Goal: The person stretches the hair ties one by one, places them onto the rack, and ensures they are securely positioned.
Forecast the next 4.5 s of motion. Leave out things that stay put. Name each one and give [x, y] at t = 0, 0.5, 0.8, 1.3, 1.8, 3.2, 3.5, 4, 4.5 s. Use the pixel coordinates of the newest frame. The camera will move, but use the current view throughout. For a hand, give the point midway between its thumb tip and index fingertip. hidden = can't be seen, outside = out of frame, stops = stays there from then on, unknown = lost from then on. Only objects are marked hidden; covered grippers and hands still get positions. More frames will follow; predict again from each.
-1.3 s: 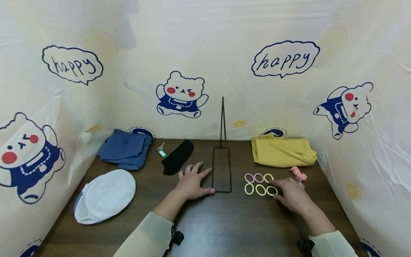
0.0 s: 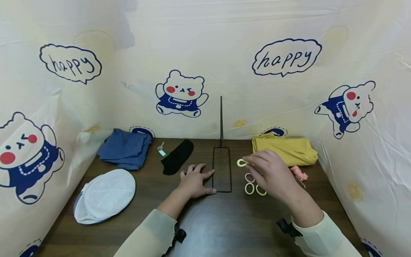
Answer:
pale yellow hair tie: [243, 163] [230, 150] [224, 144] [223, 130] [222, 113] [221, 104] stops
right hand: [238, 164] [227, 151] [221, 144] [219, 130] [218, 114] [236, 120] [244, 131] [254, 151] [261, 166]

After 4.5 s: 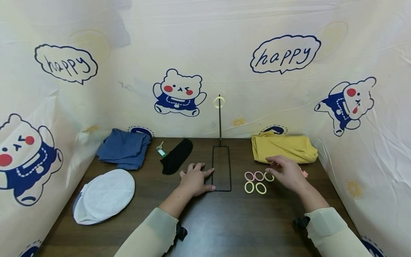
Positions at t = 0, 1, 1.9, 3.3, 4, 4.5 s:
pale yellow hair tie: [269, 176] [269, 176] [256, 161] [222, 140] [221, 119] [221, 107]
right hand: [260, 165] [263, 176] [253, 164] [220, 142] [216, 124] [216, 112]

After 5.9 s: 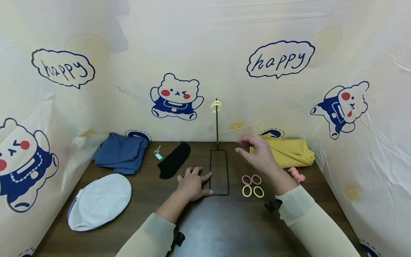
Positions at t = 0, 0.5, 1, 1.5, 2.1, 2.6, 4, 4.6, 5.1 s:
pink hair tie: [256, 180] [256, 180] [256, 180] [256, 180] [254, 174] [249, 166] [223, 150] [218, 140] [218, 124]
right hand: [230, 147] [238, 162] [249, 173] [250, 179] [249, 173] [244, 165] [219, 150] [214, 140] [215, 127]

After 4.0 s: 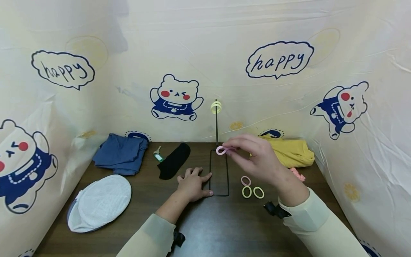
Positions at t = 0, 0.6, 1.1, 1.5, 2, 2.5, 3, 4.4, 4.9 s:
pink hair tie: [222, 151] [218, 140] [218, 124] [217, 115] [218, 111] stops
right hand: [219, 150] [213, 140] [215, 127] [214, 119] [213, 112] [220, 120] [229, 137] [244, 181] [249, 191]

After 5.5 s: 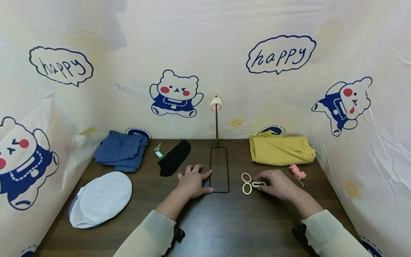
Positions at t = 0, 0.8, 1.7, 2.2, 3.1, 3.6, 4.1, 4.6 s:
pale yellow hair tie: [259, 184] [244, 168] [230, 155] [225, 147] [221, 136] [219, 120] [215, 109] [216, 108]
right hand: [250, 185] [236, 170] [222, 156] [217, 148] [212, 138] [211, 122] [212, 111] [223, 125]

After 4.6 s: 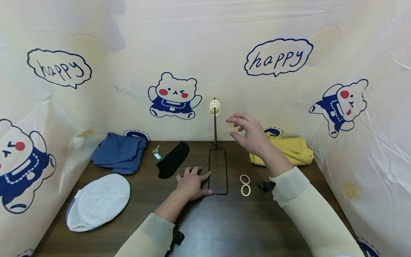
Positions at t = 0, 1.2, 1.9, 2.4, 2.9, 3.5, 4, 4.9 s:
pink hair tie: [245, 179] [245, 179] [245, 179] [245, 172] [241, 162] [233, 150] [224, 148] [217, 136]
right hand: [221, 127] [237, 172] [238, 179] [238, 171] [235, 160] [228, 149] [220, 147] [213, 137]

